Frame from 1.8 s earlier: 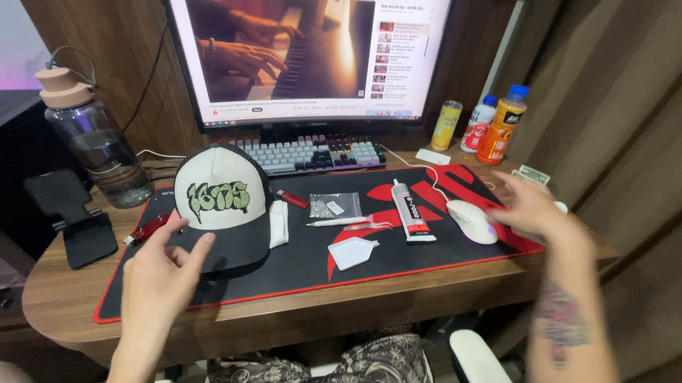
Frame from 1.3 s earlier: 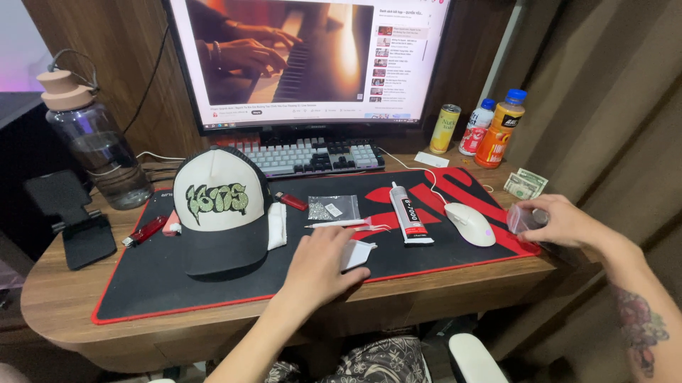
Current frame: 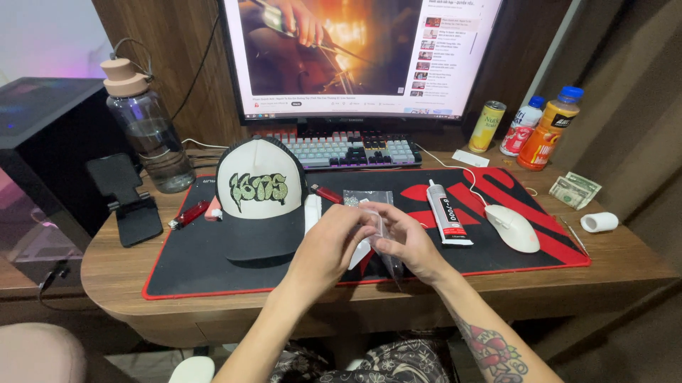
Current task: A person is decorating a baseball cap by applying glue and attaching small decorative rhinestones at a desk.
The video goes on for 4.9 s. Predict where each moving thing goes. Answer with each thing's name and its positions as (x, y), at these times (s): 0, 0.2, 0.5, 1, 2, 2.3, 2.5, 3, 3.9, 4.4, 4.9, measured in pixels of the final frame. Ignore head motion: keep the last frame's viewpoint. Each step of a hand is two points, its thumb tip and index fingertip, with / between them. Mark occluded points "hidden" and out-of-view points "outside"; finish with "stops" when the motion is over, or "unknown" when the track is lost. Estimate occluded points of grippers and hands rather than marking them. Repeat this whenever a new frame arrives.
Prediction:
clear bag of black rhinestones: (386, 253) (393, 256) (403, 243) (415, 239) (405, 235) (415, 234) (414, 236) (405, 231) (364, 243) stops
small white rhinestone tray: (360, 253) (360, 253) (360, 253) (360, 253) (360, 253) (360, 253) (360, 253) (360, 253) (348, 253) stops
left hand: (374, 229)/(372, 229) (375, 221)/(376, 229) (376, 206)/(402, 197) (402, 191)/(393, 198) (406, 190)/(405, 189) (411, 193)/(409, 191) (405, 195)/(409, 191) (388, 205)/(389, 203) (360, 271)/(344, 232) stops
right hand: (375, 241)/(363, 203) (377, 229)/(365, 220) (384, 253)/(381, 235) (416, 200)/(379, 211) (424, 197)/(371, 212) (430, 183)/(380, 201) (427, 190)/(382, 188) (403, 200)/(380, 197) (365, 263)/(354, 225) stops

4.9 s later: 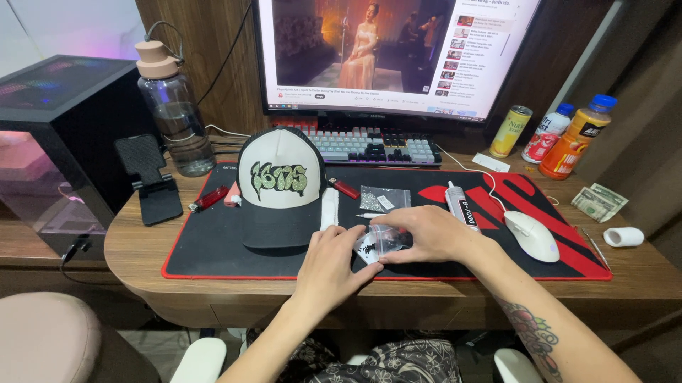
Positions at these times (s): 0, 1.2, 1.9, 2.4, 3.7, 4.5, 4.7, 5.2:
clear bag of black rhinestones: (390, 239) (395, 237) (397, 236) (410, 225) (410, 251) (449, 230) (448, 237) (588, 180)
left hand: (375, 268)/(361, 230) (375, 268)/(360, 231) (374, 269)/(360, 231) (377, 269)/(361, 232) (408, 221)/(407, 233) (455, 180)/(461, 193) (461, 201)/(459, 209) (386, 228)/(373, 205)
right hand: (382, 261)/(370, 222) (387, 257)/(377, 219) (387, 260)/(380, 221) (393, 249)/(391, 201) (411, 230)/(410, 233) (465, 195)/(463, 200) (466, 210)/(458, 215) (639, 162)/(639, 161)

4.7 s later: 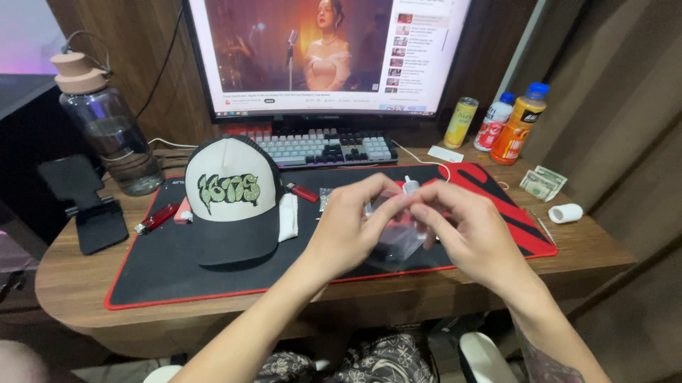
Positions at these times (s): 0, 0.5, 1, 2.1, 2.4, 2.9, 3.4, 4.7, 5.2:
clear bag of black rhinestones: (396, 234) (529, 164) (521, 201) (513, 204) stops
left hand: (407, 198)/(406, 205) (343, 230)/(330, 208) (338, 270)/(321, 239) (343, 274)/(331, 248) (346, 279)/(329, 232) (343, 279)/(336, 228) (304, 224)/(320, 218) (307, 226)/(320, 224) (308, 228)/(321, 224)
right hand: (414, 205)/(408, 210) (570, 143)/(570, 142) (524, 214)/(524, 211) (479, 290)/(489, 288) (353, 293)/(347, 226) (349, 279)/(345, 216) (344, 283)/(339, 211) (344, 286)/(338, 211) (349, 275)/(348, 205)

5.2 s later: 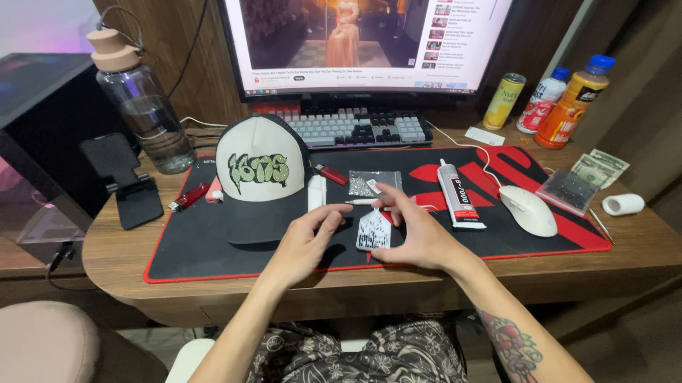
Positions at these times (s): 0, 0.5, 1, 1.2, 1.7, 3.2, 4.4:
left hand: (338, 209)/(351, 206) (339, 208)/(351, 206) (340, 209)/(351, 207) (340, 211)/(352, 208) (342, 211)/(352, 208) (341, 212)/(351, 209) (359, 229)/(364, 213)

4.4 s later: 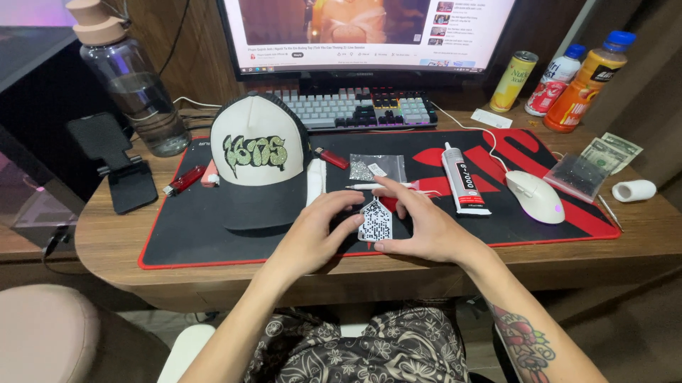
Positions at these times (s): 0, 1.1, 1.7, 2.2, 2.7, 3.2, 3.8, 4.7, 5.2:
small white rhinestone tray: (375, 221) (386, 224) (387, 223) (384, 209) (378, 206) (381, 211) (378, 209) (390, 221) (388, 222)
left hand: (359, 215)/(365, 198) (356, 235)/(395, 206) (388, 261)/(376, 186) (381, 235)/(379, 168) (379, 233)/(368, 167) (381, 239)/(372, 172) (380, 235)/(366, 170) (404, 247)/(365, 193) (378, 240)/(363, 191)
right hand: (379, 252)/(378, 178) (411, 204)/(413, 173) (392, 258)/(390, 185) (397, 245)/(399, 179) (400, 246)/(403, 179) (398, 247)/(402, 177) (398, 246)/(403, 177) (398, 245)/(404, 178) (414, 213)/(411, 172)

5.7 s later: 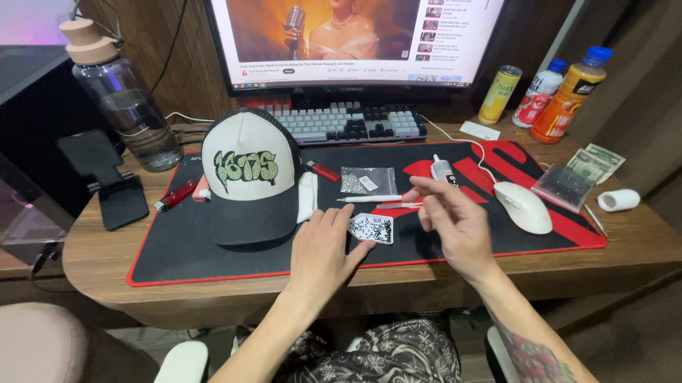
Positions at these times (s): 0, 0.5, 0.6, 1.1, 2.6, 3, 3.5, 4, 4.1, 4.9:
B-7000 glue tube: (444, 177) (444, 177) (444, 177) (445, 177) (423, 205) (499, 161) (483, 155) (478, 157) (477, 156) (591, 188)
small white rhinestone tray: (372, 228) (357, 214) stops
small white glue cap: (436, 157) (436, 157) (436, 157) (433, 155) (381, 192) (422, 183) (421, 187) stops
left hand: (366, 244)/(350, 209) (299, 261)/(294, 247) (259, 265)/(258, 254) (279, 256)/(274, 248) (375, 192)/(377, 191) (418, 178)/(415, 182) (419, 186)/(425, 184) (419, 182)/(418, 175) (417, 178)/(415, 170) (214, 235)/(217, 243)
right hand: (428, 201)/(411, 180) (639, 312)/(593, 338) (597, 250)/(565, 277) (437, 185)/(457, 163) (409, 233)/(392, 183) (473, 162)/(480, 124) (458, 167)/(466, 126) (456, 167)/(466, 126) (455, 167)/(475, 119) (558, 174)/(568, 172)

